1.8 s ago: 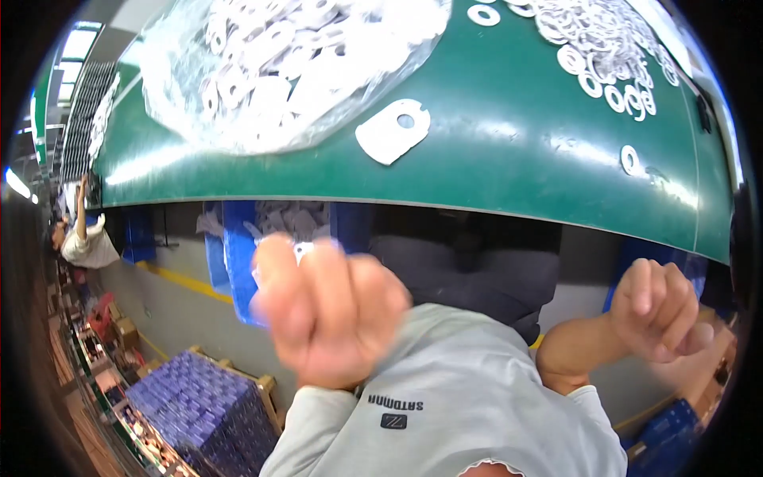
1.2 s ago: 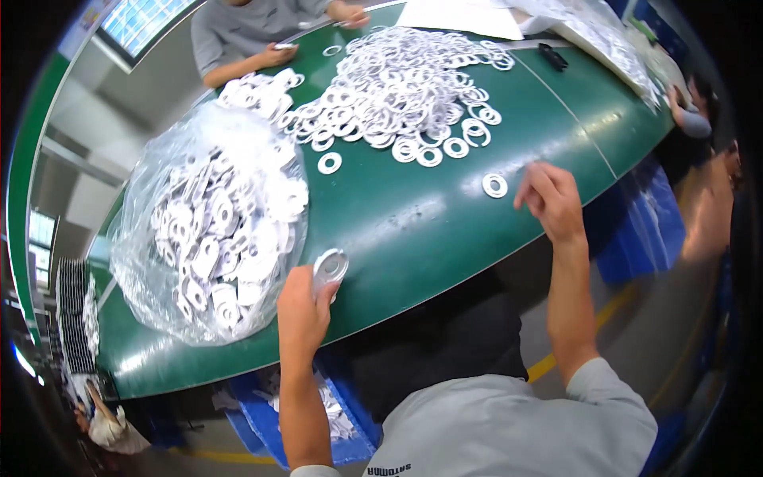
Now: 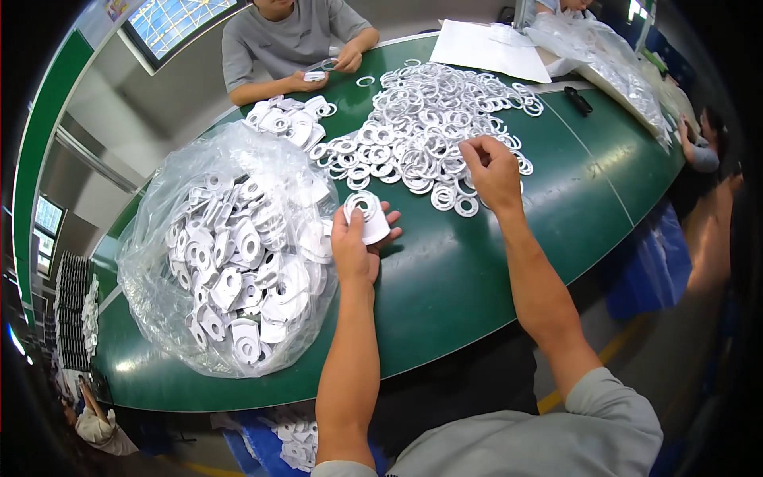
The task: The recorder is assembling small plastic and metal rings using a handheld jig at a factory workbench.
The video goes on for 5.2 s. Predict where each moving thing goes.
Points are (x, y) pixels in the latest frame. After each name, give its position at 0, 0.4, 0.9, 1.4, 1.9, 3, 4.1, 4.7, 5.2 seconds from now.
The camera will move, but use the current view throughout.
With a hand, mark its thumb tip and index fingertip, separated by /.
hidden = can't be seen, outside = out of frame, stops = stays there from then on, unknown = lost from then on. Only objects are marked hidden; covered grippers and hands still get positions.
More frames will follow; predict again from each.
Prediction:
white plastic plate with hole: (368, 219) (377, 220) (380, 219) (381, 219) (383, 219) (397, 220) (398, 221) stops
flat white washer ring: (361, 206) (371, 206) (374, 205) (377, 206) (379, 205) (392, 206) (397, 208) (399, 210) (405, 210)
thin white open ring: hidden hidden hidden hidden hidden (418, 189) (400, 209) stops
left hand: (363, 209)/(368, 199) (365, 207)/(373, 200) (371, 206)/(379, 199) (373, 206)/(381, 200) (374, 205)/(382, 200) (378, 207)/(385, 200) (376, 206)/(396, 202) (384, 208)/(395, 200) (397, 214)/(398, 194)
right hand: (455, 154)/(458, 151) (440, 175)/(450, 171) (478, 150)/(485, 158) (486, 129)/(490, 123) (469, 150)/(476, 152) (433, 180)/(432, 182) (414, 205)/(422, 215) (405, 211)/(416, 208) (404, 220)/(422, 212)

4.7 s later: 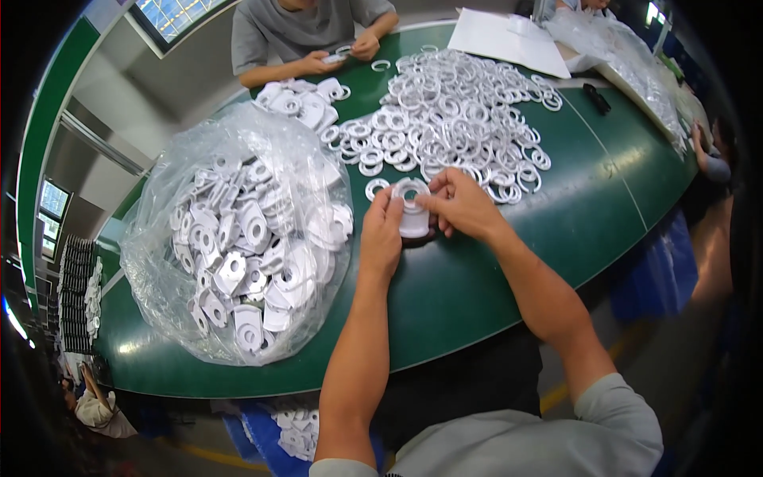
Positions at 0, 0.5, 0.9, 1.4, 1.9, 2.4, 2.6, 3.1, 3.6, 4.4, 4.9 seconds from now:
white plastic plate with hole: (412, 210) (415, 206) (413, 215) (414, 217) (404, 208) (410, 219) (413, 220) (393, 246) hidden hidden hidden
flat white washer ring: (411, 196) (416, 196) (417, 203) (418, 206) (411, 195) (406, 213) (404, 221) (399, 242) hidden hidden hidden
white plastic plate with hole: hidden hidden hidden hidden hidden hidden hidden hidden hidden (283, 242) (400, 206)
flat white washer ring: (377, 188) (377, 188) (377, 188) (377, 188) (377, 188) (377, 188) (377, 188) (377, 188) (377, 188) (377, 187) (399, 191)
left hand: (395, 193)/(407, 186) (409, 200)/(410, 179) (404, 200)/(409, 181) (409, 202)/(413, 185) (405, 203)/(405, 191) (410, 202)/(411, 203) (412, 203)/(413, 204) (379, 231)/(378, 226) (259, 376)/(249, 365) (297, 253)/(286, 232) (402, 215)/(389, 188)
right hand: (417, 197)/(428, 195) (415, 207)/(434, 199) (437, 195)/(435, 207) (433, 206)/(432, 213) (427, 202)/(411, 176) (421, 201)/(425, 202) (421, 198)/(433, 204) (434, 252)/(447, 266) (453, 163)/(453, 190) (385, 201)/(385, 188) (411, 206)/(410, 196)

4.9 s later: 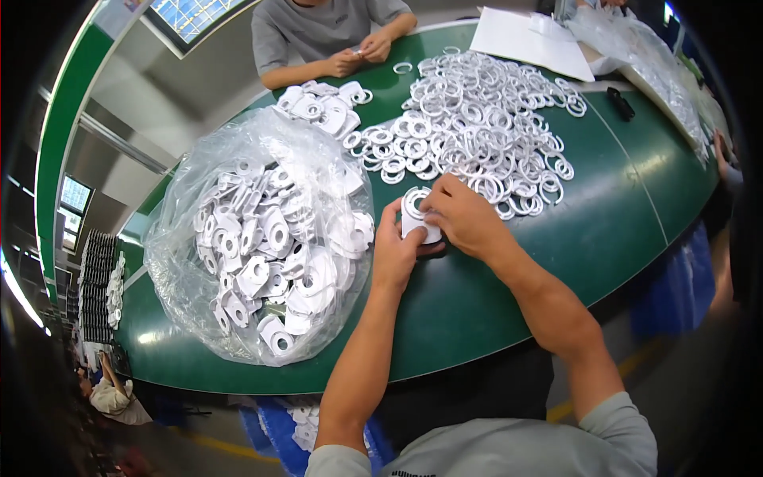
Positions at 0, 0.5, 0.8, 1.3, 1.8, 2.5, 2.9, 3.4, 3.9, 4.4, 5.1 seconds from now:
thin white open ring: hidden hidden hidden hidden hidden hidden (447, 186) (439, 191) (426, 211) stops
left hand: (422, 227)/(410, 198) (411, 216)/(411, 205) (413, 215)/(411, 204) (412, 215)/(410, 204) (416, 218)/(414, 207) (420, 215)/(415, 201) (415, 214)/(413, 198) (413, 213)/(410, 198) (418, 212)/(412, 204) (392, 203)/(420, 201) (415, 213)/(423, 201)
right hand: (431, 218)/(430, 208) (466, 176)/(465, 169) (494, 152)/(502, 146) (515, 144)/(521, 145) (516, 131)/(520, 125) (505, 145)/(504, 144) (460, 172)/(455, 174) (453, 182)/(453, 185) (439, 212)/(442, 215) (440, 205)/(441, 204) (430, 223)/(440, 217)

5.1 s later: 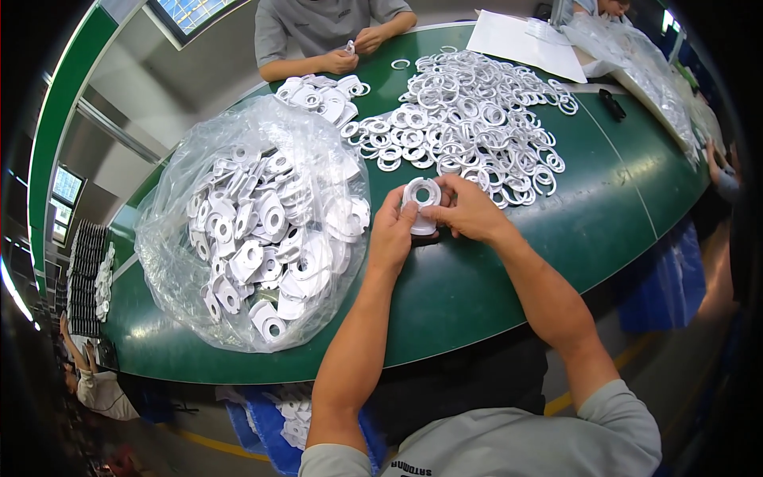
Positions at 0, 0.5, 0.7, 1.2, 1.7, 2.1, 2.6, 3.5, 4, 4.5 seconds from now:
white plastic plate with hole: (421, 207) (418, 208) (418, 218) (413, 208) (409, 214) (413, 218) (357, 331) hidden hidden hidden
flat white washer ring: (422, 194) (422, 197) (423, 210) (422, 204) (417, 206) (421, 215) (363, 330) hidden hidden hidden
thin white open ring: (422, 194) (422, 195) (424, 210) (424, 203) (419, 206) hidden hidden hidden hidden hidden
left hand: (413, 199)/(420, 188) (410, 199)/(412, 181) (405, 197)/(416, 190) (425, 215)/(410, 179) (413, 211)/(410, 194) (413, 203)/(415, 202) (347, 318)/(352, 305) (221, 276)/(209, 263) (394, 224)/(384, 187) (378, 199)/(391, 179)
right hand: (427, 208)/(437, 203) (429, 210)/(432, 203) (440, 204)/(435, 209) (438, 206)/(435, 203) (433, 209)/(419, 190) (427, 200)/(428, 201) (450, 177)/(447, 182) (470, 152)/(465, 150) (457, 152)/(461, 156) (487, 142)/(491, 138)

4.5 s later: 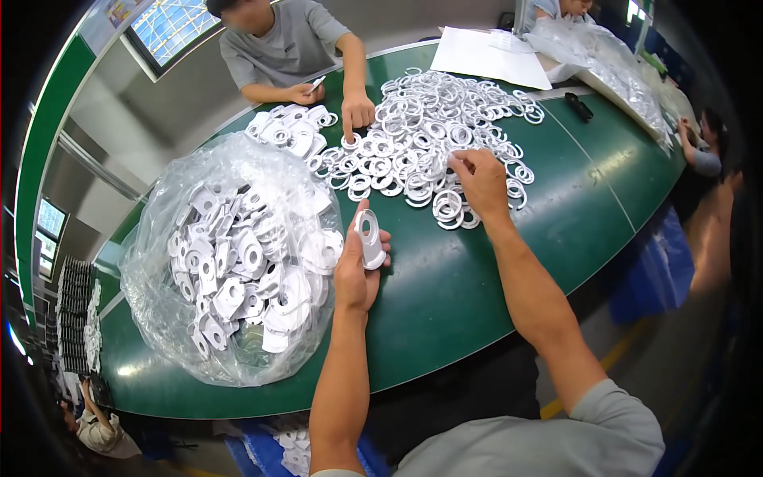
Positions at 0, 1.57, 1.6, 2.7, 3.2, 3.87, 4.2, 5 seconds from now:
white plastic plate with hole: (370, 240) (374, 228) (374, 227) (387, 228) (393, 227) (397, 231) (394, 242) (384, 231)
flat white washer ring: hidden hidden hidden (464, 157) (394, 216) (402, 220) (394, 227) (380, 219)
left hand: (350, 228)/(362, 206) (373, 228)/(366, 218) (375, 228)/(367, 217) (390, 231)/(385, 217) (392, 232)/(388, 214) (412, 241)/(375, 204) (393, 229)/(385, 220) (369, 223)/(381, 217)
right hand: (455, 161)/(458, 156) (494, 193)/(501, 190) (495, 187)/(502, 186) (452, 151)/(453, 159) (397, 208)/(407, 208) (405, 208)/(408, 198) (398, 220)/(402, 209) (423, 196)/(421, 193)

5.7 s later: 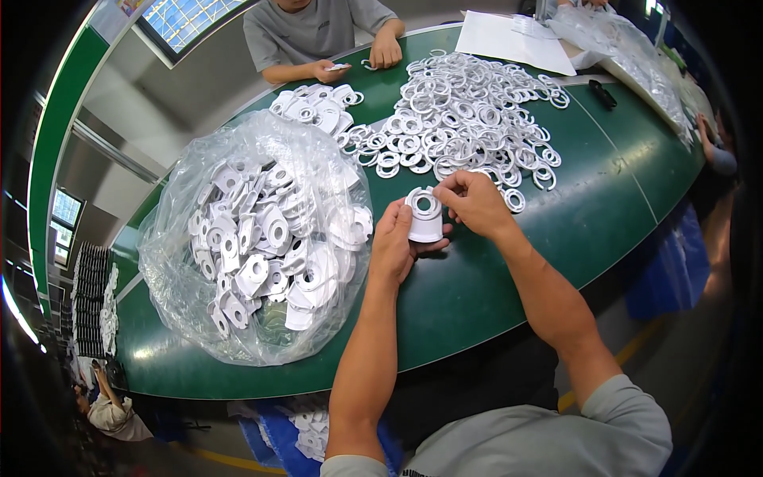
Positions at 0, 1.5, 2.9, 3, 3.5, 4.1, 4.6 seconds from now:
white plastic plate with hole: (424, 216) (410, 219) (366, 240) (382, 232) (406, 232) (411, 246) (406, 245)
flat white washer ring: (423, 204) (418, 215) hidden hidden hidden (418, 243) (414, 241)
thin white open ring: (423, 203) (420, 215) hidden hidden hidden hidden (416, 241)
left hand: (405, 204)/(422, 197) (423, 228)/(410, 201) (369, 223)/(362, 205) (387, 220)/(382, 208) (407, 222)/(406, 218) (412, 232)/(409, 229) (406, 233)/(405, 231)
right hand: (435, 191)/(439, 195) (434, 219)/(432, 218) (392, 227)/(388, 213) (399, 230)/(398, 220) (418, 218)/(426, 218) (423, 231)/(430, 230) (420, 231)/(428, 230)

